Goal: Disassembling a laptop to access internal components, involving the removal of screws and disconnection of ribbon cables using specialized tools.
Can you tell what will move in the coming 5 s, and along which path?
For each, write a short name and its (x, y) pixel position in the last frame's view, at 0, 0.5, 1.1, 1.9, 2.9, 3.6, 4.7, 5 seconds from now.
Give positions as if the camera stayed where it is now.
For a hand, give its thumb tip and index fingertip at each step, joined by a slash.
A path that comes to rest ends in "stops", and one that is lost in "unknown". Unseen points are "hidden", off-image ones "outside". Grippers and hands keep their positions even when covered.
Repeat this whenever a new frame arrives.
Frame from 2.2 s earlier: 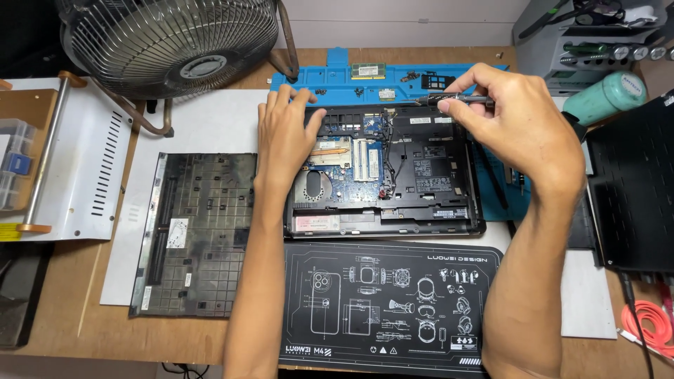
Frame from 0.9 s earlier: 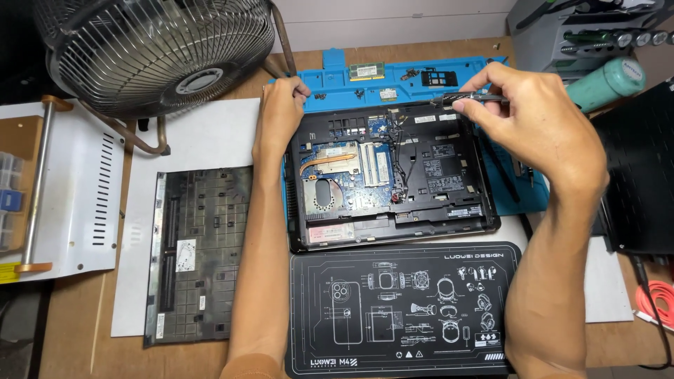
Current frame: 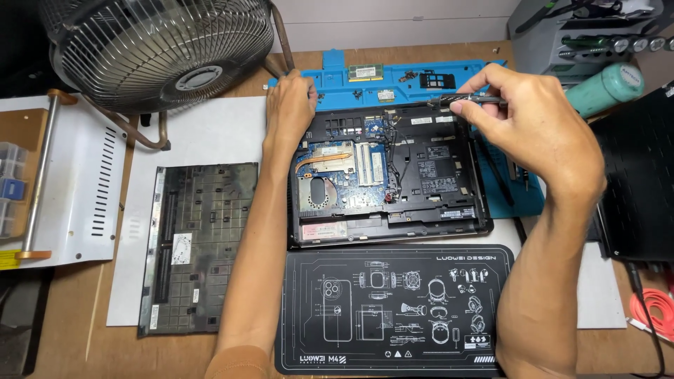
black precision screwdriver: (473, 100) (460, 101) (377, 130) (375, 178) (375, 145) (428, 122) (373, 146) (380, 147)
left hand: (307, 94)/(309, 101) (316, 110)/(319, 110) (318, 142)/(321, 136) (297, 134)/(308, 131) (355, 163)/(355, 159) (343, 156)/(345, 149) (349, 165)/(347, 160) (350, 164)/(351, 157)
right hand: (459, 108)/(463, 108) (446, 111)/(452, 103) (363, 144)/(369, 132) (370, 195)/(374, 177) (370, 154)/(379, 143) (415, 134)/(426, 125) (368, 156)/(376, 145) (373, 157)/(385, 148)

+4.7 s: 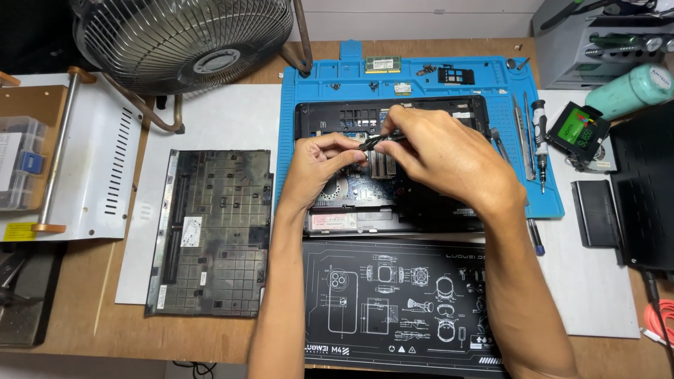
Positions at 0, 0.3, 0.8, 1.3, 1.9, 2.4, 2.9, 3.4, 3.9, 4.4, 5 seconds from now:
black precision screwdriver: (390, 137) (396, 138) (406, 135) (406, 133) (394, 139) (384, 143) (380, 150) (407, 127) (410, 129) (401, 136) (350, 209)
left hand: (363, 155)/(361, 151) (365, 155)/(366, 147) (359, 145)/(363, 147) (360, 145)/(361, 144) (357, 148)/(357, 155) (347, 132)/(356, 131) (333, 121)/(345, 122) (361, 148)/(364, 132) (360, 151)/(366, 145) (341, 145)/(338, 95) (328, 128)/(340, 101)
right hand: (384, 146)/(392, 136) (389, 147)/(402, 140) (407, 147)/(397, 129) (400, 145)/(402, 128) (393, 151)/(388, 137) (376, 155)/(385, 140) (382, 164)/(382, 153) (397, 139)/(406, 128) (399, 142)/(407, 131) (394, 150)/(400, 136) (373, 216)/(373, 213)

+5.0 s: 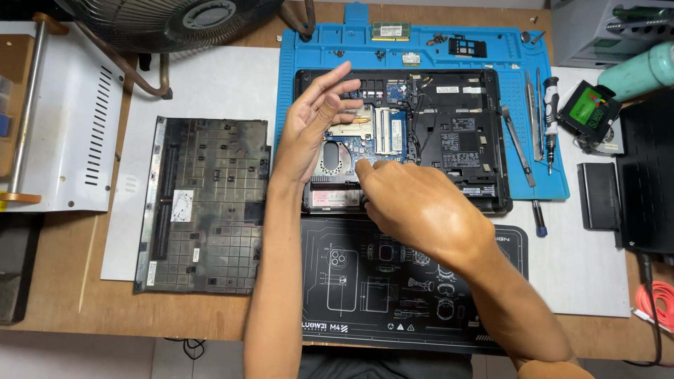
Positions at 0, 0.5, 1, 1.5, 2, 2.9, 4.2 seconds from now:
black precision screwdriver: (356, 185) hidden hidden hidden hidden hidden (502, 108)
left hand: (337, 96)/(348, 66) (335, 96)/(350, 68) (338, 94)/(351, 66) (337, 94)/(352, 68) (297, 79)/(314, 62) (308, 83)/(319, 74) (324, 47)/(325, 63)
right hand: (380, 193)/(380, 190) (366, 208)/(362, 174) (379, 190)/(365, 185) (376, 200)/(354, 188) (369, 185)/(355, 168) (370, 191)/(357, 180) (484, 117)/(493, 105)

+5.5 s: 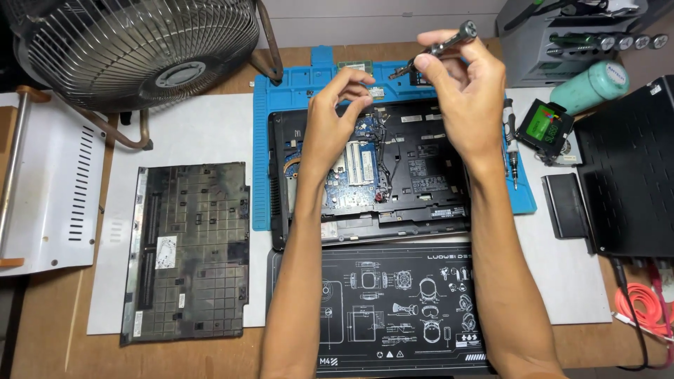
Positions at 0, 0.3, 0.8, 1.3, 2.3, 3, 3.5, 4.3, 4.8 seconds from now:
black precision screwdriver: (434, 51) (410, 59) (409, 60) (411, 59) (393, 79) (387, 83) (379, 93) (380, 94) (380, 88)
left hand: (370, 96)/(374, 85) (375, 97)/(383, 82) (372, 97)/(382, 83) (377, 102)/(383, 80) (358, 103)/(373, 93) (359, 104)/(372, 95) (366, 104)/(382, 91) (367, 107)/(381, 95) (365, 110)/(379, 92)
right hand: (421, 56)/(421, 41) (399, 69)/(399, 51) (400, 72)/(396, 53) (400, 68)/(425, 37) (383, 91)/(404, 66) (379, 93)/(399, 71) (386, 88)/(389, 75) (391, 86)/(391, 76) (368, 99)/(388, 72)

